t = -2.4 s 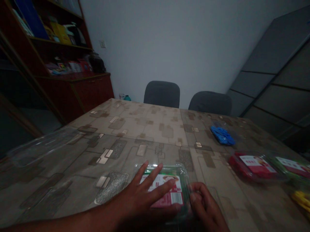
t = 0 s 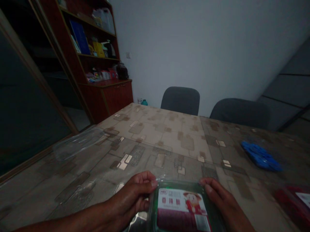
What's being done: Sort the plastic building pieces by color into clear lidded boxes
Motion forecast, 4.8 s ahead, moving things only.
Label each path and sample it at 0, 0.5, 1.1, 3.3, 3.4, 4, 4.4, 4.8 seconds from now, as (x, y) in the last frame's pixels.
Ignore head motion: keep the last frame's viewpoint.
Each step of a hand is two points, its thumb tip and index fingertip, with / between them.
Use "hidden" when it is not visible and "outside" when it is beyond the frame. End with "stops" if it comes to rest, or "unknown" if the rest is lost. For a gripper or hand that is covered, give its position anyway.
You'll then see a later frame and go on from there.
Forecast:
left hand: (161, 185)/(153, 185) (162, 184)/(155, 189) (165, 177)/(159, 185) outside/(182, 197) outside/(184, 198) outside/(171, 189) outside/(163, 178) outside/(169, 184)
right hand: (203, 182)/(200, 188) (200, 178)/(203, 195) (197, 179)/(203, 194) (217, 213)/(205, 206) (219, 214)/(207, 198) (189, 218)/(179, 189) outside/(178, 196) (187, 223)/(176, 197)

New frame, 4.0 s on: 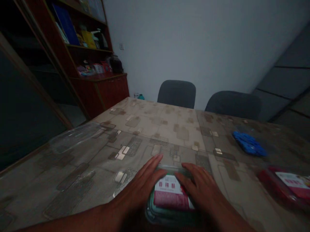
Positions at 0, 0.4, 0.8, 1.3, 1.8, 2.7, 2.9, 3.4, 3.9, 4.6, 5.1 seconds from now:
clear lidded box of green pieces: (174, 194) (173, 193) (173, 194) (179, 195) (179, 194) (179, 193) (178, 192) (180, 194) stops
left hand: outside/(166, 174) outside/(158, 165) outside/(164, 169) (172, 226)/(179, 194) (164, 214)/(181, 202) outside/(194, 194) outside/(195, 197) (175, 230)/(191, 194) (172, 217)/(188, 184) (178, 226)/(187, 185) (177, 230)/(187, 184)
right hand: (182, 198)/(173, 174) (177, 214)/(172, 179) (180, 202)/(171, 181) (208, 229)/(197, 197) outside/(200, 201) (206, 227)/(204, 175) (206, 227)/(203, 174) (200, 182)/(195, 177) (202, 180)/(194, 177) (204, 176)/(198, 182) (198, 167)/(202, 180)

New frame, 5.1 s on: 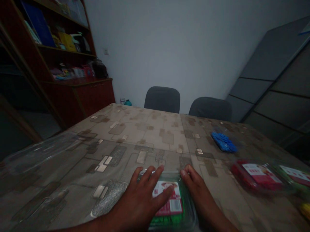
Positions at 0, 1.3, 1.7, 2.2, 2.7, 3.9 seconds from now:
left hand: outside/(171, 188) outside/(171, 187) outside/(171, 187) outside/(173, 187) (137, 185)/(137, 173) (141, 189)/(138, 178)
right hand: (179, 169)/(184, 182) (185, 167)/(182, 180) (189, 172)/(185, 185) (183, 175)/(181, 186) (181, 176)/(175, 174) (181, 173)/(177, 171)

